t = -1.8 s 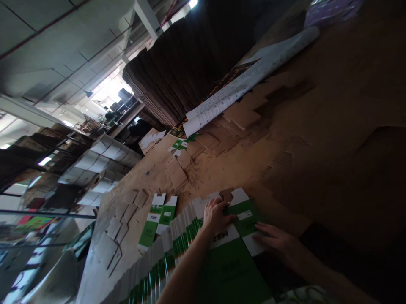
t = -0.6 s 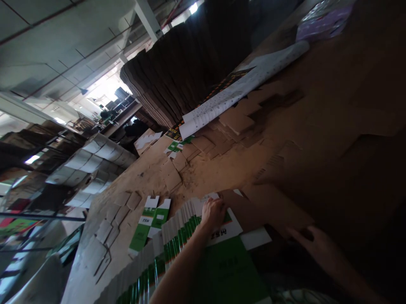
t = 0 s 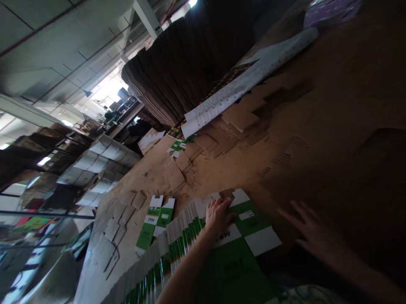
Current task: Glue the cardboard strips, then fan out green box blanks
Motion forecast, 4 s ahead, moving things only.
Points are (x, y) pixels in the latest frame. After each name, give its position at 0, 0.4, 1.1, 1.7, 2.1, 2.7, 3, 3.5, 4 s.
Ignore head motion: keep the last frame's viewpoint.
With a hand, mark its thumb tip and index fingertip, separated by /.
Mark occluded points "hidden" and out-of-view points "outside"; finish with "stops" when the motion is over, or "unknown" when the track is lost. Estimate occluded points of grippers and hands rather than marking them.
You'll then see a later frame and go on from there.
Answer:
green and white box blank: hidden hidden (243, 248) (238, 249) (234, 257) hidden hidden hidden hidden
green and white box blank: hidden hidden hidden hidden (265, 223) (247, 245) (241, 249) (242, 244) (233, 257)
left hand: (234, 213)/(231, 200) (224, 197)/(224, 195) (228, 199)/(231, 200) (235, 210)/(234, 201) (224, 190)/(217, 180) (229, 198)/(233, 198) (237, 210)/(235, 201) (236, 210)/(235, 199) (226, 188)/(216, 176)

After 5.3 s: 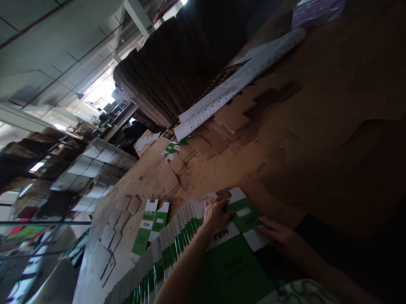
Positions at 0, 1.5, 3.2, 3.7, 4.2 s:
green and white box blank: hidden hidden (245, 239) (238, 246) (240, 243)
left hand: (232, 211)/(230, 202) (226, 198)/(228, 199) (230, 200)/(232, 202) (235, 209)/(232, 200) (235, 205)/(234, 202)
right hand: (266, 238)/(253, 229) (266, 234)/(256, 225) (289, 217)/(295, 233) (264, 237)/(253, 227) (303, 198)/(287, 185)

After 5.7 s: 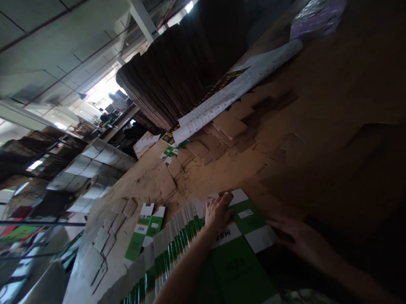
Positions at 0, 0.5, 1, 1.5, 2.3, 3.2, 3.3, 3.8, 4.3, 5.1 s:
green and white box blank: hidden (263, 220) (249, 238) (242, 247) hidden hidden hidden hidden hidden hidden
green and white box blank: hidden hidden hidden hidden (245, 240) (242, 241) (242, 241) (234, 252) hidden hidden
green and white box blank: hidden hidden hidden hidden hidden hidden hidden (261, 219) (250, 234) (244, 241)
left hand: (231, 210)/(229, 195) (220, 188)/(218, 181) (232, 199)/(234, 202) (237, 207)/(234, 199) (233, 198)/(230, 184) (234, 207)/(232, 197) (234, 207)/(232, 196) (221, 185)/(212, 176) (229, 196)/(232, 200) (237, 204)/(235, 201)
right hand: (277, 234)/(266, 220) (277, 201)/(266, 189) (296, 211)/(296, 220) (272, 236)/(258, 224) (255, 233)/(245, 229) (297, 221)/(276, 206) (304, 217)/(283, 201) (271, 204)/(259, 194) (291, 217)/(291, 226) unknown

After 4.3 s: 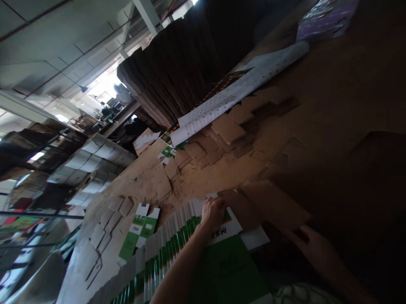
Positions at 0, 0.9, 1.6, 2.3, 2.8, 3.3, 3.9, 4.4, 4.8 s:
green and white box blank: (241, 243) (235, 250) hidden hidden hidden hidden hidden hidden hidden
green and white box blank: hidden hidden (244, 244) (237, 250) (227, 260) hidden hidden hidden hidden
green and white box blank: hidden hidden hidden hidden (257, 226) (244, 241) (236, 247) (237, 248) hidden
green and white box blank: hidden hidden hidden hidden hidden hidden hidden (287, 193) (242, 245)
left hand: (224, 203)/(226, 207) (231, 211)/(229, 208) (228, 204)/(231, 207) (232, 212)/(230, 200) (219, 190)/(212, 181) (229, 201)/(231, 204) (236, 212)/(233, 202) (234, 207)/(234, 205) (232, 197)/(230, 188)

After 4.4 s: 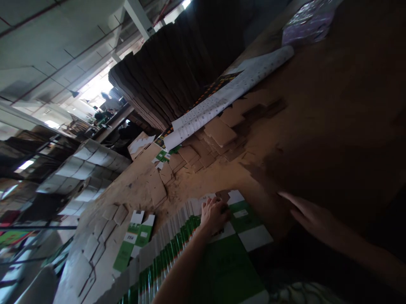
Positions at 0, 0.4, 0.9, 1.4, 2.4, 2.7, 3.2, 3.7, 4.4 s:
green and white box blank: (278, 194) (236, 249) (233, 251) (234, 250) hidden hidden hidden hidden hidden
green and white box blank: hidden hidden hidden hidden (242, 240) (233, 247) (235, 246) (231, 254) hidden
green and white box blank: hidden hidden hidden hidden hidden hidden hidden (260, 216) (236, 242)
left hand: (229, 210)/(229, 208) (226, 200)/(224, 191) (224, 202)/(227, 201) (230, 212)/(228, 200) (226, 204)/(228, 206) (225, 201)/(226, 200) (228, 209)/(226, 194) (218, 190)/(216, 185) (222, 196)/(226, 199)
right hand: (294, 207)/(279, 192) (250, 238)/(244, 234) (264, 236)/(254, 228) (298, 220)/(281, 202) unknown

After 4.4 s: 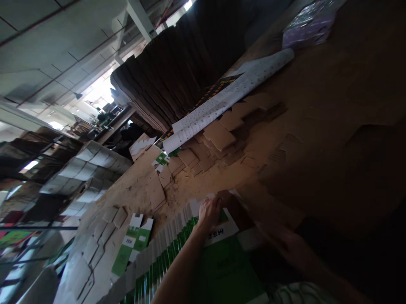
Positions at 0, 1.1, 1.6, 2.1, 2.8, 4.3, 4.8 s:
green and white box blank: hidden (283, 204) (242, 246) (235, 247) (236, 248) hidden hidden
left hand: (220, 201)/(224, 204) (232, 203)/(230, 205) (233, 203)/(238, 196) (226, 196)/(229, 199) (232, 209)/(231, 197) (234, 207)/(232, 200) (236, 209)/(232, 201)
right hand: (267, 234)/(260, 229) (291, 201)/(276, 187) (261, 244)/(252, 242) (262, 237)/(252, 225) (287, 228)/(270, 209) (261, 237)/(248, 226) (273, 236)/(259, 220)

